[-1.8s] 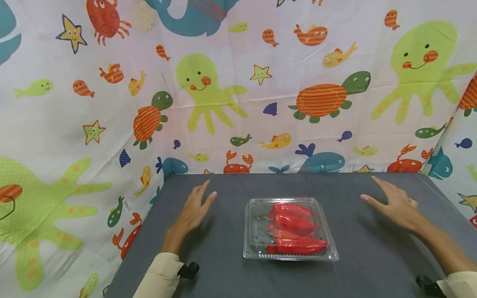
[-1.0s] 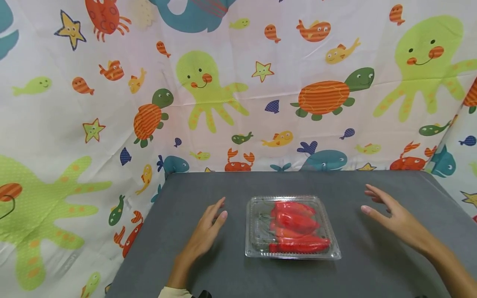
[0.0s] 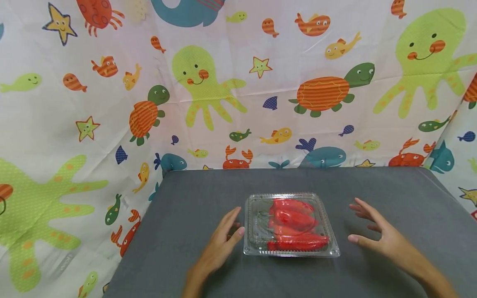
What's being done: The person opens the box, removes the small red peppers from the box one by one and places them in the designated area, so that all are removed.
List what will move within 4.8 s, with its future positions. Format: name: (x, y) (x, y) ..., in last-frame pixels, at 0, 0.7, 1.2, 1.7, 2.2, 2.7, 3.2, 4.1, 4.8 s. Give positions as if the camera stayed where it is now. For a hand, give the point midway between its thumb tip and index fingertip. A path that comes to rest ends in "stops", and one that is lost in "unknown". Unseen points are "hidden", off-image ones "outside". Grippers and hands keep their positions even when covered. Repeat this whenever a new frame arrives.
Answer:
left hand: (244, 216) (254, 231) (254, 232) (254, 232) (255, 233) (253, 235) stops
right hand: (350, 213) (339, 226) (334, 235) stops

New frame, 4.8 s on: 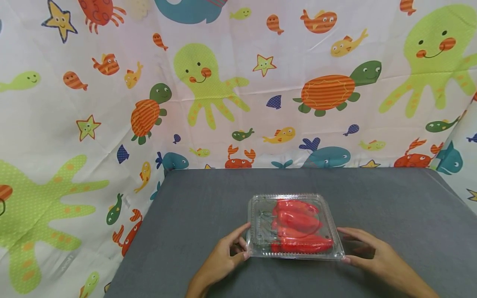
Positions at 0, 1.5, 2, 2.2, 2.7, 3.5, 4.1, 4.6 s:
clear plastic clamshell box: (294, 227) (294, 225) (293, 224) (293, 223) (292, 221) stops
right hand: (338, 241) (337, 233) (338, 218) (336, 209) (331, 196) (321, 184) (318, 184) (318, 187)

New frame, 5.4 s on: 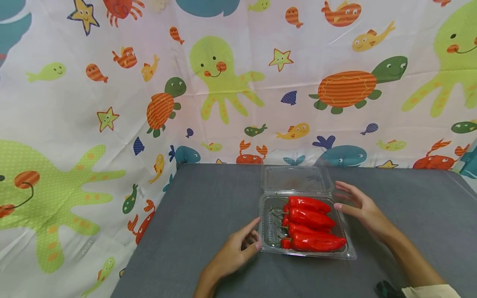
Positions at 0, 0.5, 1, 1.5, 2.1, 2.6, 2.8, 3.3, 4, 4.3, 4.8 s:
left hand: (263, 228) (264, 221) (267, 213) (271, 210) (269, 212) stops
right hand: (336, 192) (337, 196) (336, 203) (333, 211) (326, 222) (320, 230) (317, 232) (316, 238) (321, 242) stops

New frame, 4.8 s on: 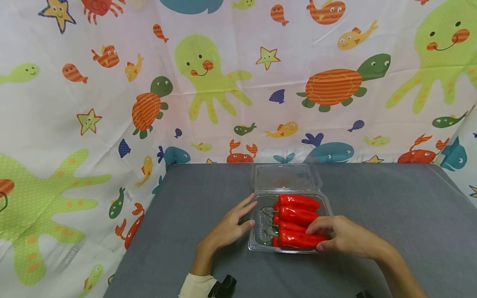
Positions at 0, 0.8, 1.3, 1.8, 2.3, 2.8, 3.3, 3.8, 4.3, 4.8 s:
slender red pepper: (302, 239) (303, 230) (312, 202) (323, 191) (329, 188) (334, 188) (336, 192) stops
right hand: (312, 240) (311, 233) (318, 210) (328, 199) (332, 195) (337, 196) (340, 200) (341, 203) stops

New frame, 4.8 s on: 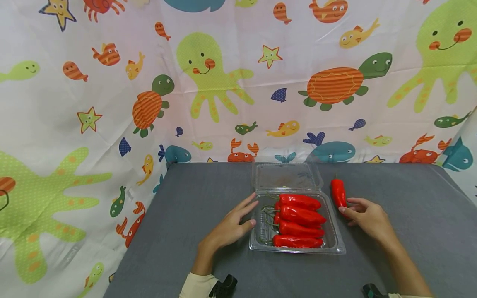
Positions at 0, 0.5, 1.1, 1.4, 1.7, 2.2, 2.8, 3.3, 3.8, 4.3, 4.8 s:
right hand: (343, 204) (344, 204) (344, 198) (339, 193) (333, 195) (323, 202) (312, 210) (305, 214) (304, 216) (304, 219) (305, 220)

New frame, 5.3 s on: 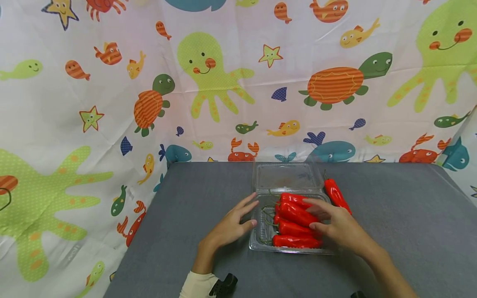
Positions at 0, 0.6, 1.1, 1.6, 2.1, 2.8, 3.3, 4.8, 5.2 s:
plump red pepper: (298, 214) (302, 210) (307, 205) (316, 197) (328, 191) (344, 185) (352, 187) (357, 197) (357, 196)
right hand: (307, 212) (310, 209) (315, 206) (323, 198) (335, 192) (350, 189) (357, 190) (361, 198) (362, 199)

